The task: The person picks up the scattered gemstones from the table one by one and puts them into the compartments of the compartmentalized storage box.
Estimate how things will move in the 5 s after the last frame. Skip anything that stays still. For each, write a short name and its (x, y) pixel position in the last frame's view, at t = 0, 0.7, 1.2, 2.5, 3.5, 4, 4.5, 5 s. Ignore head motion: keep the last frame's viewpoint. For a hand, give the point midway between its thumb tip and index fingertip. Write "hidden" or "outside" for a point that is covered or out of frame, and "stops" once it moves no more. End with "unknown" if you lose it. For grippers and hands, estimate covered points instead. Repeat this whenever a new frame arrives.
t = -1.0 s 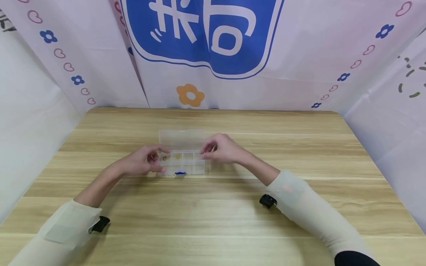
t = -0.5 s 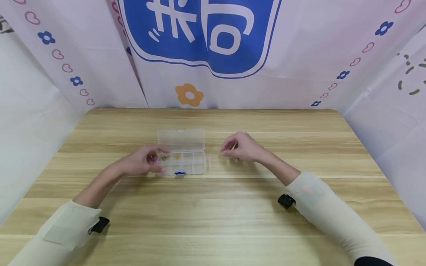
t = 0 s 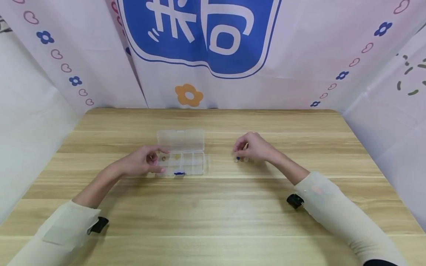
blue gemstone: (238, 158) (236, 157) (236, 156) (232, 153) (226, 153) (219, 152) (213, 152) (205, 152)
right hand: (229, 155) (231, 158) (230, 156) (227, 154) (221, 153) (215, 153) (208, 152) (201, 153)

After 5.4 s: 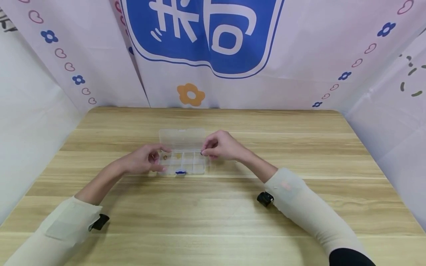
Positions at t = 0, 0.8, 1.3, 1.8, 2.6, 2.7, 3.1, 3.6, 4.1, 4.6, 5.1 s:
blue gemstone: (201, 154) (191, 154) (186, 158) stops
right hand: (197, 154) (187, 153) (184, 152) (199, 150) (227, 153) (229, 155) (233, 159) (234, 159) (233, 155) (231, 153) (228, 151)

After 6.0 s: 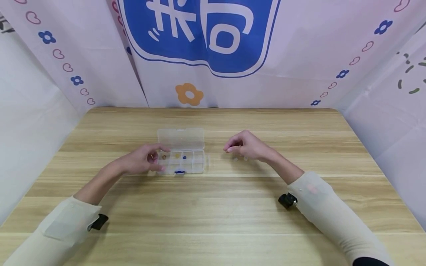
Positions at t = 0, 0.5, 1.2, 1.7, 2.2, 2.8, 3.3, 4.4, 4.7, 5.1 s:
orange gemstone: (225, 151) (217, 151) (207, 151) (196, 155) (187, 159) (190, 166) stops
right hand: (221, 150) (213, 151) (202, 151) (190, 155) (182, 159) (191, 157) (214, 152) (229, 161) (229, 159) (228, 157)

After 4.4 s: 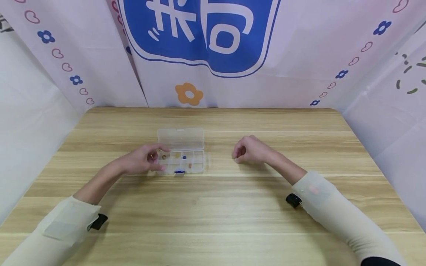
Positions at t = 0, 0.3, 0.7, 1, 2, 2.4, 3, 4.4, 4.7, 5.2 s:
clear pale gemstone: (235, 159) (234, 159) (233, 158) (234, 156) (234, 153) (233, 153) (232, 152) (219, 152) (216, 151) (210, 150)
right hand: (229, 160) (229, 159) (228, 157) (229, 155) (229, 153) (228, 154) (226, 154) (214, 152) (211, 152) (205, 151)

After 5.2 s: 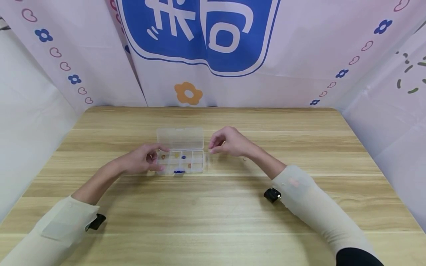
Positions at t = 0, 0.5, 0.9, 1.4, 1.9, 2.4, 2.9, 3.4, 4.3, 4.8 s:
clear pale gemstone: (210, 150) (204, 150) (200, 151) (198, 156) stops
right hand: (205, 151) (199, 151) (196, 151) (194, 150) (210, 149) (227, 149) (234, 154) (237, 157) (239, 158) (237, 154)

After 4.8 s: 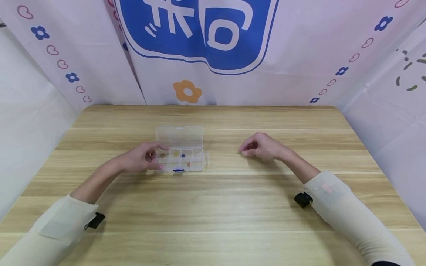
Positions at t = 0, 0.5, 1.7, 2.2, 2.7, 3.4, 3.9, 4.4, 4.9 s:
translucent whitish gemstone: (241, 153) (240, 152) (235, 147) (232, 145) (226, 147) (213, 147) (204, 149) (200, 152) (197, 153)
right hand: (236, 153) (236, 153) (231, 148) (227, 147) (221, 148) (208, 149) (199, 151) (195, 154) (192, 154)

